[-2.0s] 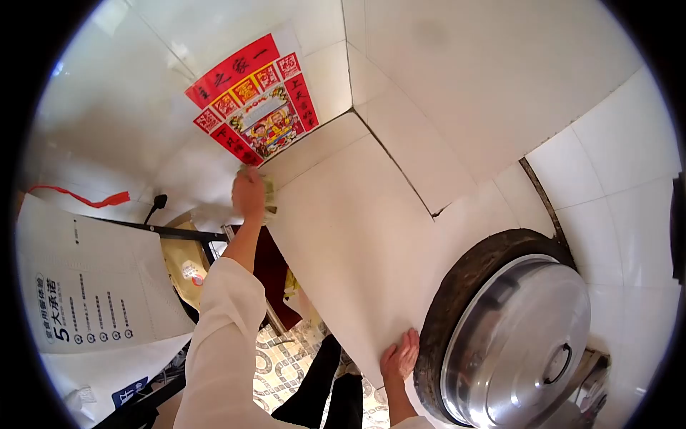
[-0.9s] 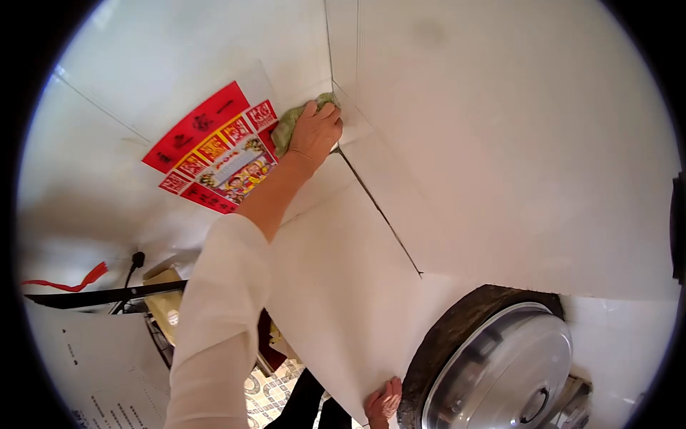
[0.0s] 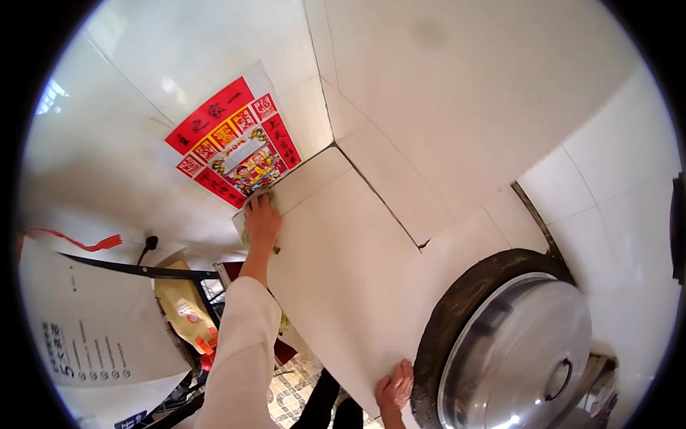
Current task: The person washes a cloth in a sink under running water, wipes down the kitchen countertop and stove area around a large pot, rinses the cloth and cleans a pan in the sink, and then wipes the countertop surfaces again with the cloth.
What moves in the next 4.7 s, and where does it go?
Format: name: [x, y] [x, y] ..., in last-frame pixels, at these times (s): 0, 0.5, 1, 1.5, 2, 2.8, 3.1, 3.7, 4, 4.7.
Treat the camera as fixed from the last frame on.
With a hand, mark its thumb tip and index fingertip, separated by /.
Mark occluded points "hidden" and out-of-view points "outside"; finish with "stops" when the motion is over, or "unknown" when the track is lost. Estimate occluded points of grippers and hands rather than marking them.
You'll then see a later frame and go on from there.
green cleaning cloth: [264, 212] [320, 353] [289, 269] [345, 309] [299, 292] [342, 222] [249, 234] [302, 199] [351, 246] [390, 392]
left hand: [273, 211]/[266, 196] [328, 359]/[333, 353] [276, 257]/[282, 254] [338, 320]/[350, 317] [289, 289]/[283, 272] [341, 229]/[354, 209] [248, 224]/[244, 216] [302, 184]/[299, 167] [356, 245]/[375, 229] [390, 398]/[407, 386]
right hand: [390, 378]/[399, 366] [389, 379]/[399, 367] [390, 378]/[400, 365] [391, 377]/[400, 365] [391, 376]/[399, 364] [389, 376]/[398, 363] [390, 375]/[398, 363] [389, 375]/[399, 362] [390, 374]/[400, 362] outside

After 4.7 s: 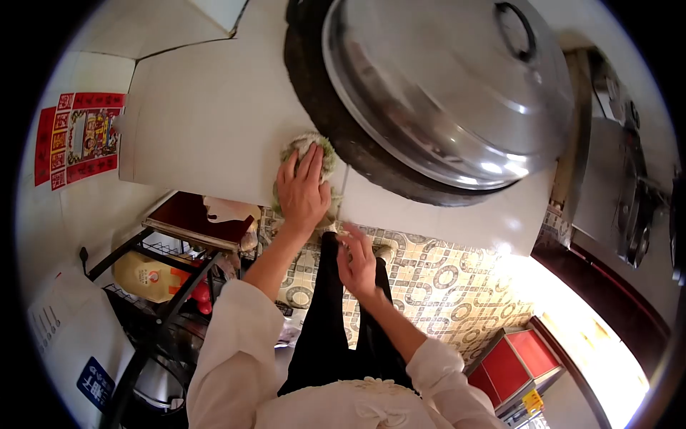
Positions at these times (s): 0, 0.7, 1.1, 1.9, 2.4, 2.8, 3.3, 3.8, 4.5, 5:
green cleaning cloth: [309, 172] [438, 232] [498, 229] [527, 215] [523, 208] [527, 209] [536, 210] [554, 203] [569, 48] [515, 21]
steel wool scrubber: hidden [554, 146] [554, 146] [554, 146] [559, 148] [590, 186] [614, 198] stops
left hand: [320, 180]/[319, 149] [442, 235]/[450, 214] [497, 237]/[510, 222] [524, 233]/[532, 209] [521, 230]/[526, 206] [526, 231]/[529, 206] [534, 225]/[541, 201] [556, 193]/[550, 187] [573, 45]/[560, 35] [531, 29]/[524, 25]
right hand: [344, 248]/[341, 237] [444, 315]/[446, 310] [432, 331]/[430, 329] [561, 234]/[565, 226] [567, 153]/[574, 150] [609, 192]/[606, 193] [633, 204]/[636, 205] [604, 157]/[608, 149] [603, 145]/[609, 139] [601, 144]/[609, 138]

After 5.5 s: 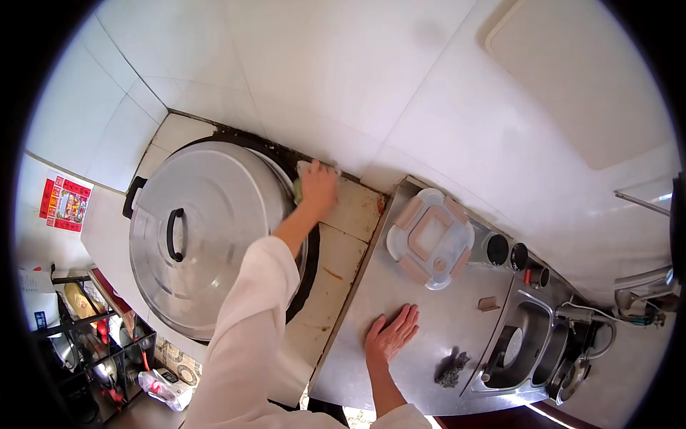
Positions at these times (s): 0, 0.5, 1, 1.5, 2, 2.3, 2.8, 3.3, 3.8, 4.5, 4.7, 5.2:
green cleaning cloth: [309, 178] [297, 180] [326, 178] [366, 207] [353, 210] [340, 233] [340, 226] [350, 215] [352, 212] [349, 230] [345, 220] [343, 226]
left hand: [328, 189]/[328, 180] [315, 188]/[312, 182] [324, 171]/[308, 171] [362, 225]/[368, 211] [375, 216]/[383, 200] [356, 240]/[364, 235] [365, 228]/[367, 220] [366, 216]/[378, 200] [366, 211]/[373, 204] [365, 221]/[379, 215] [370, 210]/[379, 204] [356, 227]/[362, 207]

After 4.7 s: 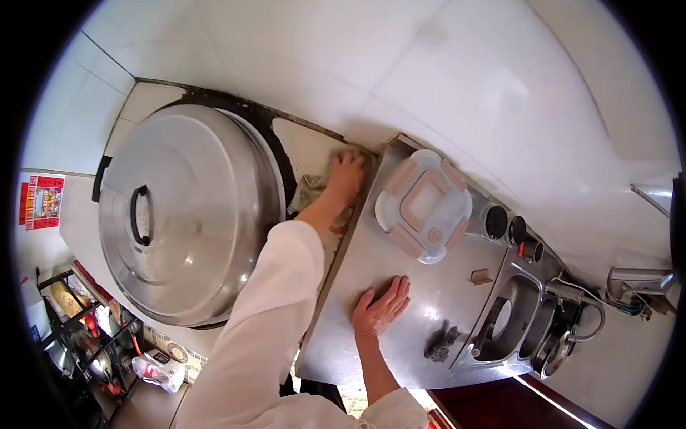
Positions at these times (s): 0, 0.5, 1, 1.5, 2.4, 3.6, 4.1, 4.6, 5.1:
green cleaning cloth: [327, 182] [325, 189] [330, 193] [323, 202] [315, 260] [310, 269] [316, 257] [324, 244] [336, 189]
left hand: [355, 172]/[365, 165] [340, 190]/[346, 168] [324, 175]/[315, 150] [315, 204]/[307, 180] [321, 280]/[330, 265] [308, 276]/[307, 253] [323, 254]/[330, 232] [322, 249]/[326, 223] [352, 177]/[359, 156]

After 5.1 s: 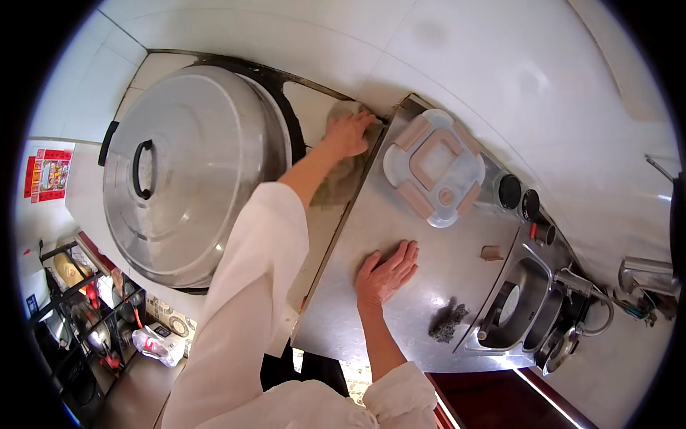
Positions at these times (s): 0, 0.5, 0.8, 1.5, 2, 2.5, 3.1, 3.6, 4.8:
green cleaning cloth: [345, 150] [333, 172] [323, 234] [333, 120] [331, 191] [277, 289] [233, 302] [307, 340] [276, 296]
left hand: [362, 138]/[370, 118] [333, 179]/[333, 150] [325, 230]/[331, 213] [344, 125]/[340, 103] [337, 207]/[351, 189] [286, 302]/[305, 296] [225, 309]/[224, 293] [295, 353]/[295, 338] [280, 304]/[287, 290]

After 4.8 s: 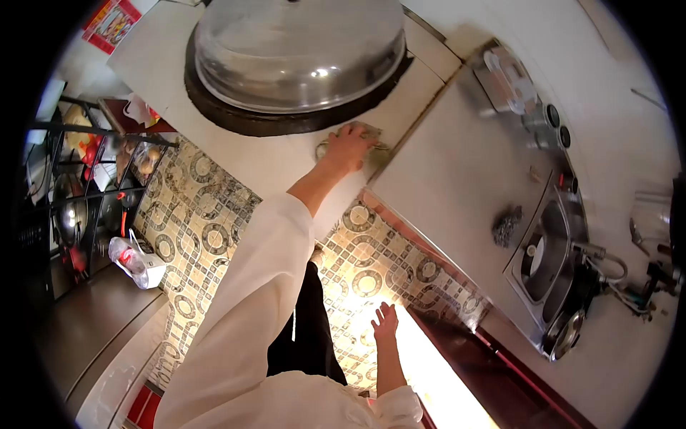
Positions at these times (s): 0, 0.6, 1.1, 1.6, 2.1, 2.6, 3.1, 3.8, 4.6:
green cleaning cloth: [356, 147] [223, 212] [482, 263] [564, 297] [538, 256] [551, 264] [536, 257] [544, 262] [531, 253]
dark red door: [504, 375] [504, 375] [504, 375] [534, 424] [549, 404] [578, 345] stops
left hand: [356, 157]/[372, 142] [225, 211]/[234, 207] [498, 234]/[503, 249] [574, 289]/[568, 293] [527, 265]/[536, 258] [558, 271]/[553, 269] [544, 253]/[536, 248] [554, 277]/[551, 267] [524, 259]/[533, 248]
right hand: [394, 303]/[383, 301] [478, 374]/[480, 369] [489, 405]/[487, 398] [485, 389]/[480, 380] [505, 373]/[502, 365] [549, 268]/[543, 261] [537, 260]/[530, 255] [546, 258]/[538, 251] [544, 266]/[535, 265]

